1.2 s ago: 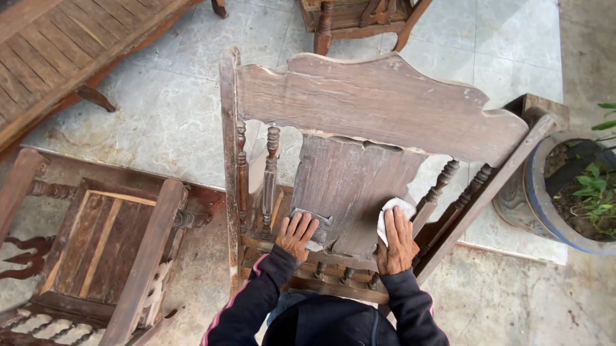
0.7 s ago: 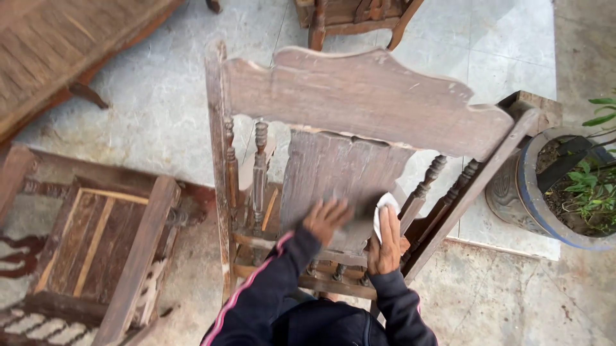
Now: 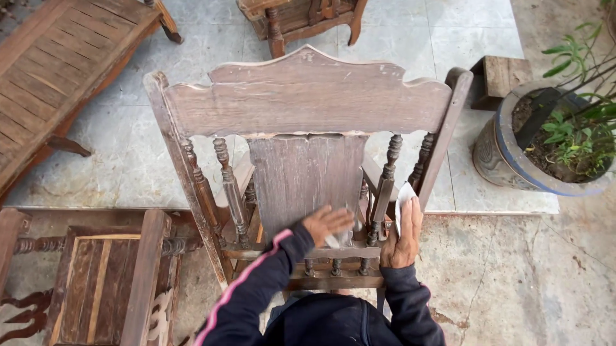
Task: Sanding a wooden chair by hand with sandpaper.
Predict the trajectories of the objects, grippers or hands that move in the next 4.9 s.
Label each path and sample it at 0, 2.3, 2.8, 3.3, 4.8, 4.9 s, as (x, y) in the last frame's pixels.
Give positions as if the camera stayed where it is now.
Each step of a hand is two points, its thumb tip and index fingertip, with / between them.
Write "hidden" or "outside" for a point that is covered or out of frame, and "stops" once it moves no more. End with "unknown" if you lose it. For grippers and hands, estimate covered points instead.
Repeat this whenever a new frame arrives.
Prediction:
dark grey sandpaper: (341, 229) (331, 242) (357, 219) (332, 176) (298, 240) (297, 240)
white folded sandpaper: (405, 204) (391, 212) (397, 201) (383, 200) (404, 116) (315, 109)
left hand: (333, 220)/(353, 212) (317, 180)/(347, 186) (348, 226)/(363, 205) (332, 200)/(330, 168) (294, 249)/(302, 233) (295, 250)/(302, 233)
right hand: (397, 225)/(407, 203) (388, 233)/(396, 210) (392, 222)/(402, 200) (381, 220)/(389, 199) (371, 126)/(389, 102) (309, 132)/(308, 102)

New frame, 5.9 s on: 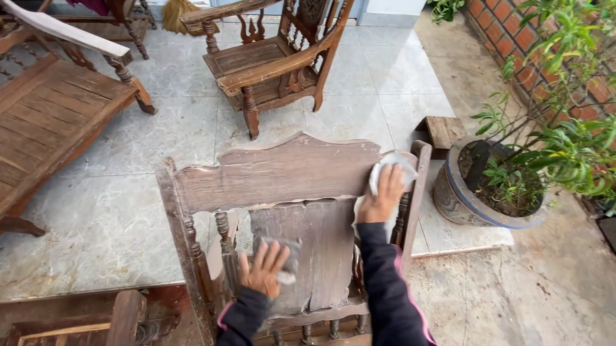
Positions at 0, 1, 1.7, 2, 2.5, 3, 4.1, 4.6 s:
dark grey sandpaper: (278, 258) (262, 162) (262, 163) (258, 161) (258, 161) (257, 165) (157, 163) (173, 163)
white folded sandpaper: (394, 173) (393, 166) (309, 175) (388, 187) (380, 202) (384, 186) (347, 178) (254, 188)
left hand: (286, 271)/(286, 249) (261, 170)/(252, 142) (260, 168)/(252, 143) (258, 166)/(248, 140) (259, 164)/(247, 139) (262, 169)/(246, 144) (179, 169)/(156, 151) (171, 174)/(163, 163)
right hand: (368, 191)/(370, 166) (364, 181)/(374, 157) (318, 195)/(316, 165) (367, 199)/(371, 178) (366, 220)/(364, 194) (364, 204)/(366, 180) (346, 203)/(331, 176) (277, 198)/(244, 191)

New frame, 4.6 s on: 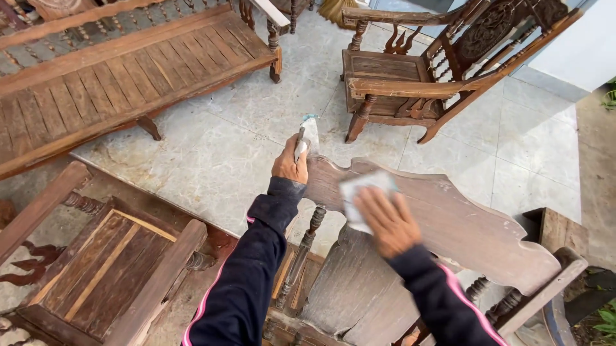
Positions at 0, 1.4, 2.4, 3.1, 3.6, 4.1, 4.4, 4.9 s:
dark grey sandpaper: (307, 138) (306, 140) (305, 135) (304, 131) (306, 131) (304, 128) stops
white folded sandpaper: (368, 198) (385, 209) (477, 218) (468, 199) (503, 255) (474, 230) (377, 210) (408, 227)
left hand: (302, 147)/(298, 134) (302, 151)/(296, 135) (301, 146)/(296, 132) (299, 141)/(294, 131) (300, 141)/(296, 129) (296, 137)/(293, 128) stops
right hand: (382, 218)/(360, 197) (387, 226)/(371, 203) (454, 227)/(461, 203) (446, 221)/(463, 189) (467, 255)/(490, 241) (449, 241)/(468, 223) (386, 232)/(393, 207) (398, 243)/(412, 224)

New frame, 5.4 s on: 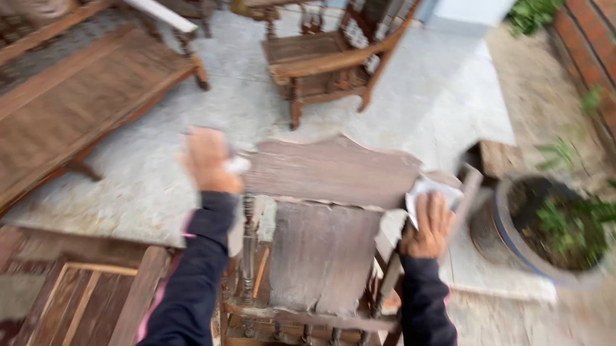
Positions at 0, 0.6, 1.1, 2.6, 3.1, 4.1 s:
dark grey sandpaper: (223, 152) (254, 159) (257, 157) (294, 184) (296, 176) (271, 170)
left hand: (240, 160)/(220, 134) (285, 174)/(246, 148) (274, 176)/(253, 152) (303, 199)/(299, 190) (314, 189)/(307, 167) (306, 176)/(294, 153)

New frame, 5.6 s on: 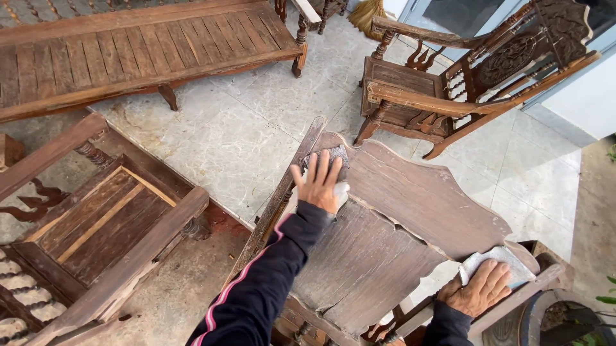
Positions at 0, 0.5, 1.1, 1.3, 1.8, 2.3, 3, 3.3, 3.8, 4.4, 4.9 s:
dark grey sandpaper: (331, 169) (335, 168) (349, 173) (411, 230) (407, 201) (328, 176) (342, 152) (321, 182) (340, 190) (366, 172) (393, 183)
white folded sandpaper: (497, 269) (497, 271) (496, 274) (495, 271) (497, 269) (495, 270) (500, 274) (497, 273) (504, 270) (504, 274) (511, 273)
left hand: (344, 188)/(340, 163) (347, 192)/(352, 166) (361, 198)/(364, 176) (401, 243)/(419, 227) (396, 217)/(405, 197) (335, 193)/(336, 168) (338, 178)/(348, 156) (323, 199)/(331, 178) (352, 208)/(352, 182) (376, 195)/(384, 172) (382, 194)/(397, 176)
right hand: (458, 273)/(492, 262) (459, 274)/(491, 263) (458, 278)/(490, 267) (458, 275)/(491, 264) (458, 274)/(492, 264) (459, 276)/(492, 265) (460, 279)/(494, 267) (459, 277)/(492, 266) (464, 273)/(499, 264) (471, 281)/(493, 266) (474, 281)/(496, 265)

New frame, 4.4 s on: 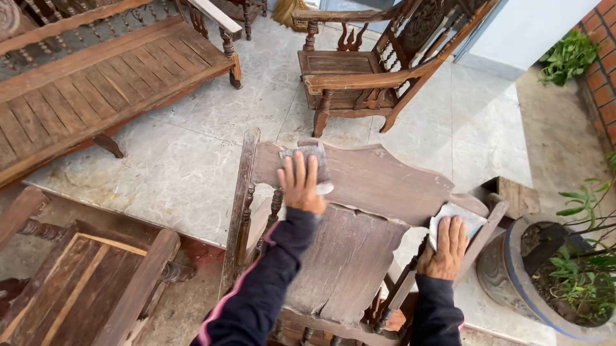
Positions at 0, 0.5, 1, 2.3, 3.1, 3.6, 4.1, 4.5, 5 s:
dark grey sandpaper: (307, 165) (333, 170) (262, 149) (250, 170) (247, 179) (240, 167) (241, 186) (246, 176) (241, 168)
white folded sandpaper: (456, 224) (461, 221) (415, 201) (413, 201) (411, 200) (409, 201) (411, 200) (407, 205) (397, 207)
left hand: (324, 184)/(323, 160) (327, 182)/(334, 161) (272, 164)/(258, 140) (255, 182)/(251, 157) (252, 195)/(249, 169) (258, 179)/(239, 156) (254, 197)/(242, 172) (247, 192)/(244, 168) (236, 191)/(233, 167)
right hand: (431, 239)/(445, 219) (432, 238)/(446, 218) (388, 215)/(403, 193) (385, 215)/(400, 193) (383, 216)/(400, 194) (382, 215)/(397, 192) (382, 217)/(399, 194) (377, 217)/(400, 193) (374, 218)/(400, 194)

